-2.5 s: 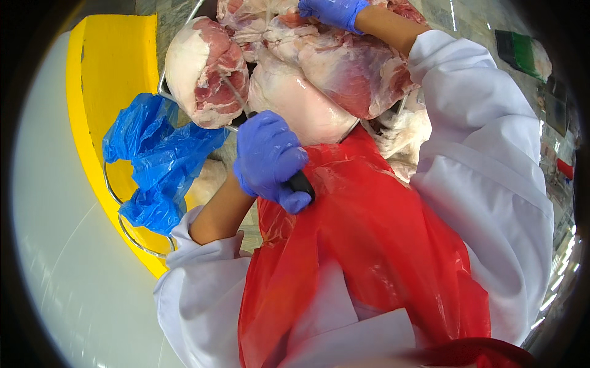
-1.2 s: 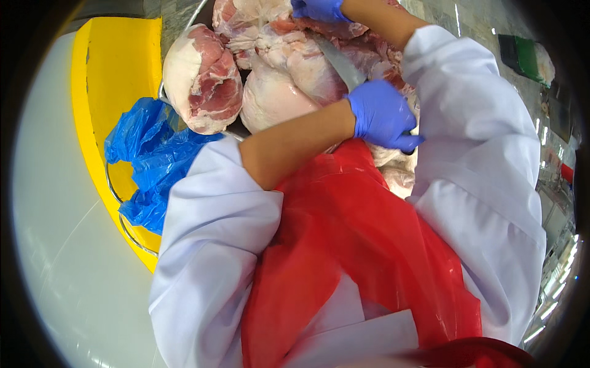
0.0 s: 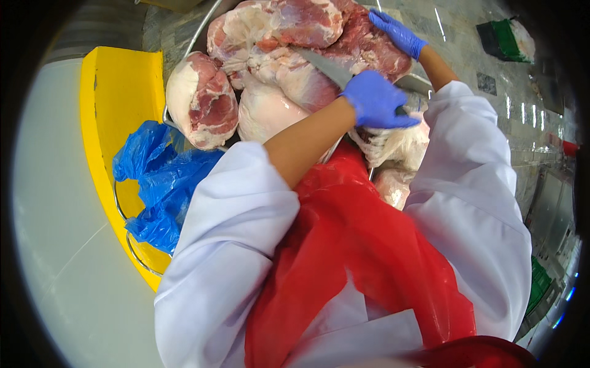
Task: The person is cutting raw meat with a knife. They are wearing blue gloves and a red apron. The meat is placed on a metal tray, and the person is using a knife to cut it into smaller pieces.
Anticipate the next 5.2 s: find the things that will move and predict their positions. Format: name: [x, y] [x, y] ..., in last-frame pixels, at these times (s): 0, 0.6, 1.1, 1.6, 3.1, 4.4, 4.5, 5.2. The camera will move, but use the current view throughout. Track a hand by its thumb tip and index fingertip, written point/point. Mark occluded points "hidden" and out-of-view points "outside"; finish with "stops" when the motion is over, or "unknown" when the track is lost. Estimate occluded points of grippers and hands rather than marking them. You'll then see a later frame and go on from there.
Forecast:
black-handled butcher knife: [343, 78] [285, 92] [270, 60] [308, 92] [276, 108] [297, 98] [313, 95] [304, 89]
large boneless cut of raw meat: [312, 52] [300, 51] [316, 42] [316, 42] [318, 56] [320, 49] stops
left hand: [410, 126]/[387, 110] [308, 134]/[303, 107] [277, 82]/[260, 79] [328, 105]/[320, 119] [288, 116]/[273, 126] [316, 103]/[310, 115] [341, 95]/[331, 104] [321, 87]/[324, 101]
right hand: [368, 17]/[367, 10] [378, 23]/[372, 24] [375, 18]/[358, 26] [377, 24]/[362, 29] [357, 43]/[373, 16] [366, 49]/[378, 19] [368, 52]/[377, 19] [379, 43]/[383, 21]

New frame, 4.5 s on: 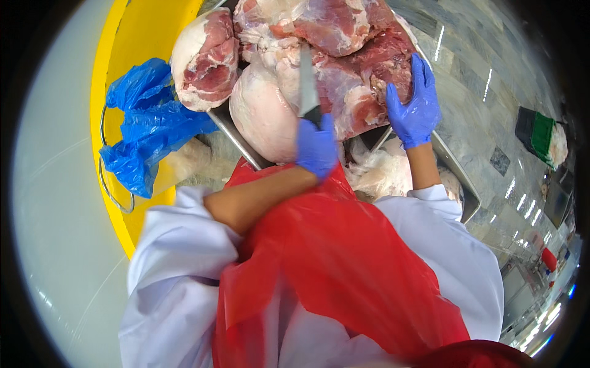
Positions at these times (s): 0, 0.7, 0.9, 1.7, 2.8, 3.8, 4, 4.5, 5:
black-handled butcher knife: [309, 101] [296, 95] [260, 97] [216, 122] [200, 90] [262, 102] [282, 111] [274, 108] [260, 102]
large boneless cut of raw meat: [330, 59] [334, 59] [333, 57] [317, 54] [332, 64] [336, 70] [339, 71] [336, 60] [336, 61]
left hand: [337, 113]/[324, 117] [315, 100]/[311, 115] [267, 120]/[257, 132] [217, 148]/[224, 151] [179, 123]/[178, 95] [261, 128]/[246, 114] [285, 138]/[272, 133] [287, 137]/[282, 134] [255, 131]/[249, 125]
right hand: [387, 84]/[416, 55] [404, 80]/[422, 59] [398, 76]/[422, 57] [292, 38]/[292, 30] [405, 45]/[417, 38] [403, 69]/[420, 52] [409, 69]/[425, 51] [409, 65]/[420, 53] [404, 68]/[422, 54]

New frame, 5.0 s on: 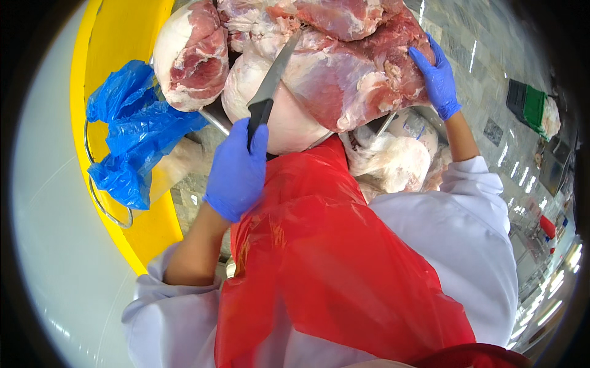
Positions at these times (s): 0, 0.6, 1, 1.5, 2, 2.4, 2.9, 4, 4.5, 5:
black-handled butcher knife: [265, 95] [325, 102] [298, 91] outside [252, 121] [397, 103] [396, 121] [411, 128] [394, 117] [402, 111]
left hand: [264, 128]/[253, 121] [366, 144]/[338, 123] [311, 141]/[308, 122] outside/[210, 12] [258, 149]/[247, 149] [315, 66]/[305, 59] [303, 15]/[303, 13] [285, 32]/[280, 31] [298, 34]/[301, 24] [295, 24]/[294, 20]
right hand: [410, 52]/[425, 36] [407, 52]/[421, 33] [407, 49]/[419, 34] [409, 49]/[419, 38] [357, 86]/[370, 68] [385, 95]/[367, 89] [385, 121]/[365, 115] [403, 121]/[386, 114] [386, 111]/[368, 108] [392, 107]/[372, 104]

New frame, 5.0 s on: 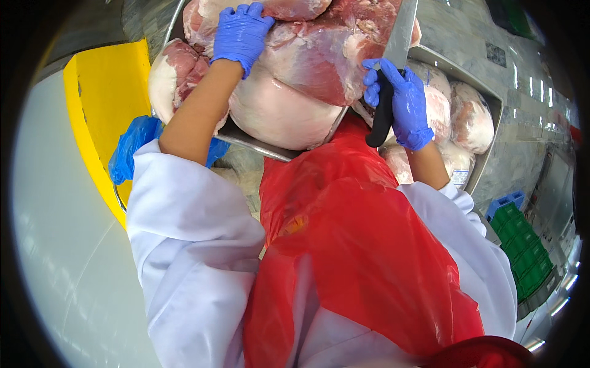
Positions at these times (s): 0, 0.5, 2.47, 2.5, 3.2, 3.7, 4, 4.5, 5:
black-handled butcher knife: [394, 60] [381, 46] [349, 68] [348, 68] [210, 109] [208, 87] [208, 69] [222, 82] [256, 96]
large boneless cut of raw meat: [309, 26] [304, 25] [311, 30] [312, 29] [306, 25] [306, 25] [303, 27] [305, 40] [311, 38]
left hand: [263, 26]/[260, 24] [253, 29]/[253, 17] [237, 1]/[241, 1] outside [213, 151]/[198, 124] [202, 121]/[190, 100] [202, 88]/[189, 82] [227, 108]/[204, 94] [265, 112]/[250, 117]
right hand: [383, 60]/[364, 65] [368, 49]/[351, 55] [339, 65]/[324, 73] [338, 67]/[322, 74] [223, 125]/[238, 111] [380, 58]/[393, 48] [383, 2]/outside [367, 11]/outside [368, 6]/outside

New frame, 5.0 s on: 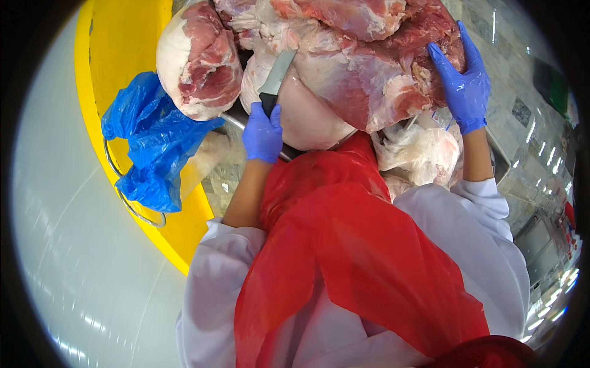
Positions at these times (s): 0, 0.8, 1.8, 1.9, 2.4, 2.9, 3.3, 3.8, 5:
black-handled butcher knife: [272, 86] [337, 96] [273, 85] [285, 89] [321, 89] [304, 83] [208, 52] [282, 75] [267, 120]
large boneless cut of raw meat: [352, 46] [356, 33] [348, 29] [347, 30] [352, 34] [351, 24] [351, 26] [351, 34] [349, 32]
left hand: [277, 107]/[260, 106] [365, 130]/[353, 114] [276, 111]/[256, 103] [292, 114]/[274, 112] [338, 108]/[314, 104] [318, 106]/[310, 111] [240, 52]/[217, 61] [294, 93]/[269, 89] [294, 138]/[285, 132]
right hand: [431, 46]/[455, 26] [434, 41]/[460, 30] [428, 38]/[455, 28] [433, 36]/[465, 28] [427, 39]/[460, 23] [426, 35]/[457, 23] [428, 32]/[462, 30] [430, 37]/[462, 28] [396, 40]/[428, 9]

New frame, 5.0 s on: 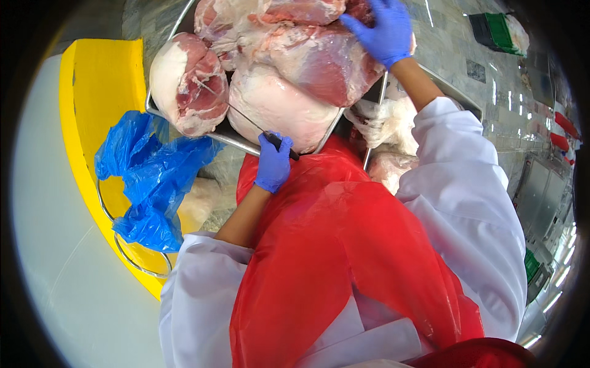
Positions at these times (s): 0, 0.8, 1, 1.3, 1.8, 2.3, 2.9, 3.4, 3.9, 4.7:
black-handled butcher knife: [257, 128] [265, 119] [270, 123] [259, 122] [231, 73] [255, 72] [274, 71] [257, 88] [251, 83] [262, 94]
left hand: [285, 139]/[275, 136] [283, 140]/[274, 138] [282, 144]/[272, 143] [266, 146]/[250, 139] [225, 104]/[206, 89] [254, 114]/[244, 79] [290, 105]/[264, 73] [263, 113]/[248, 92] [252, 106]/[241, 87] [268, 121]/[252, 102]
right hand: [345, 18]/outside [283, 29]/[282, 27] [290, 21]/[290, 18] [285, 9]/[296, 16] [285, 2]/[289, 6] [281, 5]/[290, 11] outside outside outside outside

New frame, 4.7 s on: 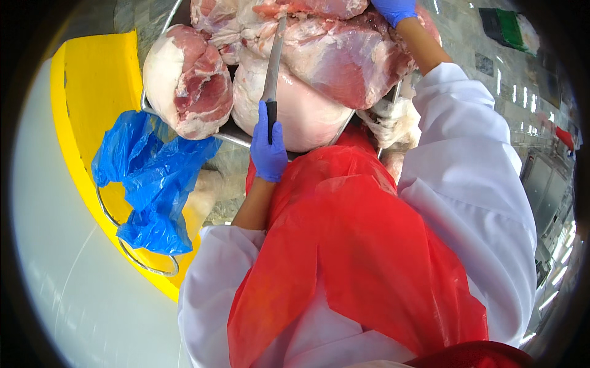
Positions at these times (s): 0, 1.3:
black-handled butcher knife: [270, 92] [266, 104]
left hand: [277, 123]/[259, 101] [272, 149]/[257, 115]

